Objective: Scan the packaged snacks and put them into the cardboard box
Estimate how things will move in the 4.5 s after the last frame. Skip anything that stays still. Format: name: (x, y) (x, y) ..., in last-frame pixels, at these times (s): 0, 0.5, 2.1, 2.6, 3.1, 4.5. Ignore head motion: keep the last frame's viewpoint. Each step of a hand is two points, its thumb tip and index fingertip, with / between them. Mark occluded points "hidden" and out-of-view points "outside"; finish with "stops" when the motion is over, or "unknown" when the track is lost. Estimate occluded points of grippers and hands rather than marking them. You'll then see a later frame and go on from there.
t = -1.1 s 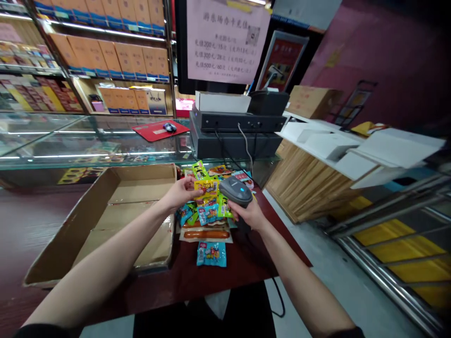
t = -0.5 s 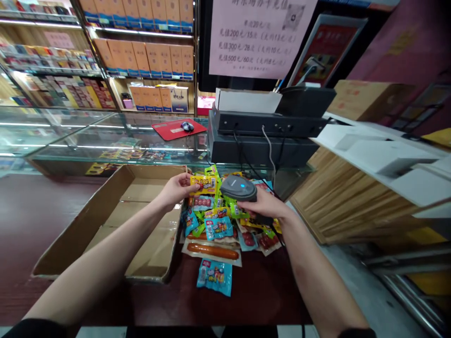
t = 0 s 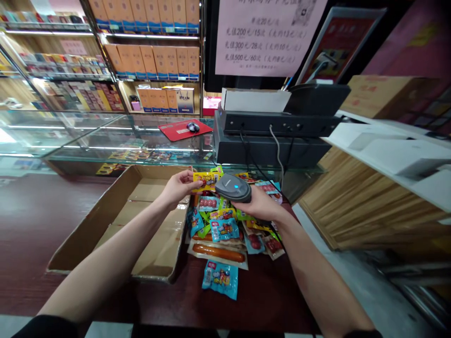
gray handheld barcode scanner: (234, 189) (235, 188) (260, 175) (241, 184) (227, 194) (221, 200)
yellow snack packet: (206, 181) (206, 181) (143, 205) stops
green snack packet: (218, 171) (218, 171) (219, 175) (206, 174) (197, 178) (197, 191)
left hand: (205, 182)/(198, 180) (205, 183)/(197, 181) (221, 185)/(216, 172) (207, 177)/(202, 175) (197, 177)/(192, 175) (199, 192)/(190, 188)
right hand: (231, 204)/(225, 192) (231, 203)/(224, 187) (252, 192)/(257, 197) (239, 201)/(237, 197) (225, 212)/(219, 201) (222, 216)/(214, 205)

